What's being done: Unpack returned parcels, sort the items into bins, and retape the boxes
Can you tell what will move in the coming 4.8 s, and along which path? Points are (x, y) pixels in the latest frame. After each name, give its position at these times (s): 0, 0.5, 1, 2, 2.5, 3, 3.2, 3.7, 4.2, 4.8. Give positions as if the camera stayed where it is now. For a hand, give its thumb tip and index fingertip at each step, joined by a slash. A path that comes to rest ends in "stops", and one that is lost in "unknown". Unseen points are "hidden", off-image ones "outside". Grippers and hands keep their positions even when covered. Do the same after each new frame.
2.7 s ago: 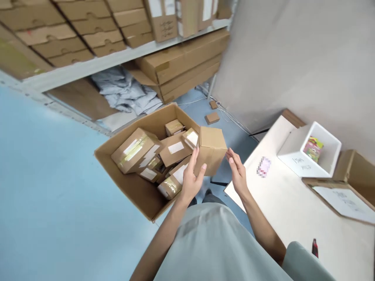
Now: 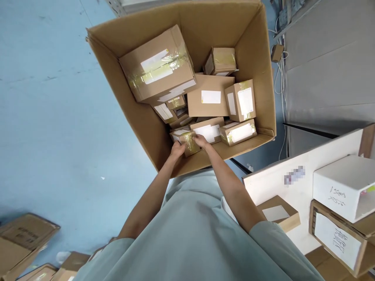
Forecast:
small labeled box with yellow tape: (186, 140) (182, 136) (271, 174) (291, 213) (291, 220) stops
small labeled box with yellow tape: (239, 132) (239, 132) (239, 132) (239, 132) (239, 132) (234, 132) (234, 133) (229, 140) (286, 195) (292, 211)
left hand: (188, 141)/(185, 139) (174, 139)/(173, 136) (264, 186)/(256, 172) (285, 221)/(287, 215) (238, 167)/(237, 161) unknown
right hand: (191, 136)/(190, 138) (191, 148)/(193, 142) (272, 205)/(273, 193) (283, 225)/(285, 221) (258, 184)/(257, 177) (248, 127)/(249, 125) (244, 128)/(245, 126) (246, 142)/(255, 129) (299, 196)/(306, 187) (296, 201)/(301, 200)

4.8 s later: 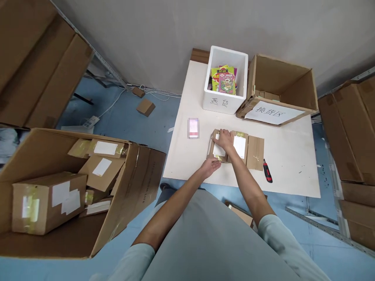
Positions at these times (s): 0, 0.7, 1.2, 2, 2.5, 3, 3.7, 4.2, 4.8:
small plain cardboard box: (255, 153) (255, 153) (255, 153) (255, 153) (255, 153) (255, 153) (255, 153) (255, 152) (284, 143)
small labeled box with yellow tape: (239, 147) (239, 147) (239, 147) (239, 147) (239, 147) (239, 147) (239, 147) (238, 147) (265, 137)
small labeled box with yellow tape: (219, 146) (220, 146) (220, 146) (220, 146) (220, 146) (220, 146) (220, 146) (221, 144) (253, 133)
long labeled cardboard box with yellow tape: (48, 202) (48, 202) (48, 202) (46, 204) (10, 210) (157, 161) (195, 159) (195, 159) (230, 141)
left hand: (218, 158)/(216, 159) (111, 197)/(114, 191) (48, 227)/(52, 223) (28, 224)/(21, 231) outside (134, 197)/(124, 184) (187, 177)/(182, 172) (193, 161)/(186, 153) (233, 142)/(222, 137)
right hand: (213, 137)/(219, 131) (146, 172)/(150, 164) (70, 192)/(79, 183) (51, 189)/(57, 179) (30, 184)/(39, 174) (187, 150)/(186, 139) (222, 161)/(219, 155) (252, 163)/(263, 160) (278, 154)/(284, 151)

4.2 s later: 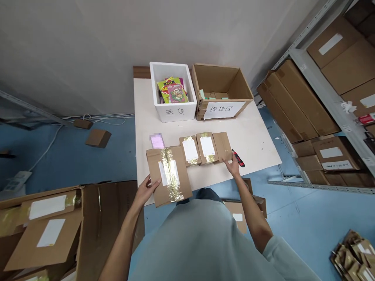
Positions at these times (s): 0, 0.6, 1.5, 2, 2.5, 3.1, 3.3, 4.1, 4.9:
small plain cardboard box: (222, 147) (242, 131) (250, 125) stops
small labeled box with yellow tape: (207, 148) (228, 131) (237, 125) stops
small labeled box with yellow tape: (190, 151) (215, 131) (223, 126) stops
long labeled cardboard box with yellow tape: (169, 175) (198, 145) (207, 138) (192, 160) (195, 170) (200, 169) (196, 163) (196, 159) (202, 169)
left hand: (164, 178)/(157, 173) (199, 145)/(189, 144) (204, 155)/(193, 154) (184, 178)/(173, 176) (180, 186)/(170, 175) (180, 172)/(175, 171) (176, 162)/(176, 166) (188, 180)/(180, 175) (196, 192)/(179, 176)
right hand: (223, 157)/(231, 151) (241, 141)/(246, 137) (226, 153)/(219, 151) (204, 185)/(199, 180) (217, 177)/(217, 174) (226, 163)/(222, 165) (221, 160)/(217, 160) (225, 169)/(220, 165) (229, 181)/(223, 163)

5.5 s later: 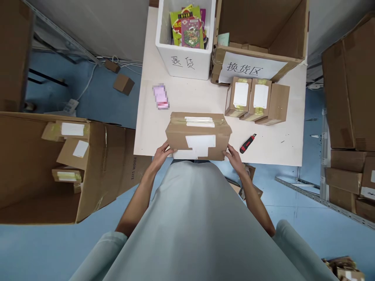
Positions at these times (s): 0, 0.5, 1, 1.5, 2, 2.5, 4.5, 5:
small plain cardboard box: (278, 104) (278, 104) (278, 104) (278, 104) (278, 104) (278, 104) (268, 100) (268, 98)
small labeled box with yellow tape: (260, 99) (260, 99) (260, 99) (260, 99) (260, 99) (260, 99) (249, 95) (249, 94)
small labeled box with yellow tape: (239, 97) (239, 97) (239, 97) (239, 97) (239, 97) (239, 97) (227, 93) (228, 93)
long labeled cardboard box with yellow tape: (198, 137) (195, 131) (195, 131) (189, 139) (198, 144) (185, 140) (195, 134) (193, 135)
left hand: (176, 148)/(177, 142) (171, 134)/(174, 139) (171, 148)/(170, 143) (163, 138)/(165, 133) (171, 158)/(180, 143) (158, 141)/(159, 134) (226, 104)/(214, 97) (172, 124)/(163, 118)
right hand: (223, 150)/(221, 142) (224, 136)/(219, 142) (214, 149)/(214, 145) (212, 142)/(215, 140) (228, 146)/(231, 145) (207, 142)/(211, 141) (266, 112)/(267, 108) (243, 141)/(250, 138)

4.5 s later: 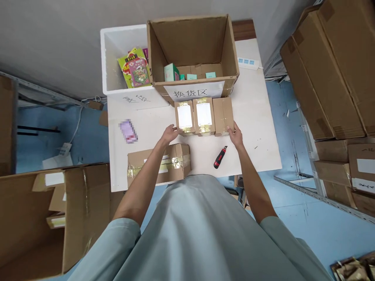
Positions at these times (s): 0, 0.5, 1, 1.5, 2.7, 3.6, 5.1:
red and black utility knife: (220, 157) (220, 156) (198, 158) (137, 174) (130, 172) (202, 160) (193, 170)
left hand: (185, 128)/(175, 123) (131, 163)/(124, 158) (130, 174)/(135, 169) (133, 174)/(139, 167) (134, 174)/(139, 167) unknown
right hand: (227, 126)/(231, 120) (216, 156)/(224, 151) (196, 151)/(200, 152) (136, 174)/(143, 168) (136, 170)/(141, 170) (195, 161)/(196, 163) (190, 162)/(192, 165)

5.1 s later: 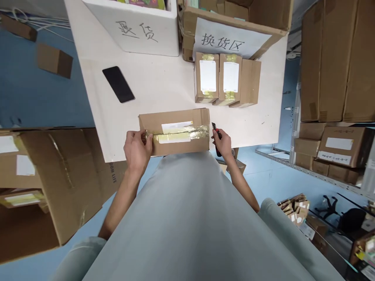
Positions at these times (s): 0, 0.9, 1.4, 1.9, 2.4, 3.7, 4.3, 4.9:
long labeled cardboard box with yellow tape: (175, 132) (178, 132) (178, 132) (181, 134) (183, 127) (176, 110) (172, 109) (169, 110)
red and black utility knife: (217, 139) (217, 135) (215, 133) (211, 144) (224, 140) (216, 116) (164, 121) (157, 120)
left hand: (151, 136)/(148, 131) (209, 129)/(211, 124) (207, 125)/(208, 128) (210, 127)/(210, 130) (206, 123)/(205, 124) (148, 102)/(145, 89) (161, 98)/(161, 82) (162, 97)/(162, 85)
right hand: (214, 130)/(212, 134) (216, 137)/(216, 133) (216, 137)/(216, 137) (215, 153)/(212, 152) (222, 134)/(220, 136) (209, 117)/(210, 114) (159, 119)/(162, 116) (154, 123)/(161, 124)

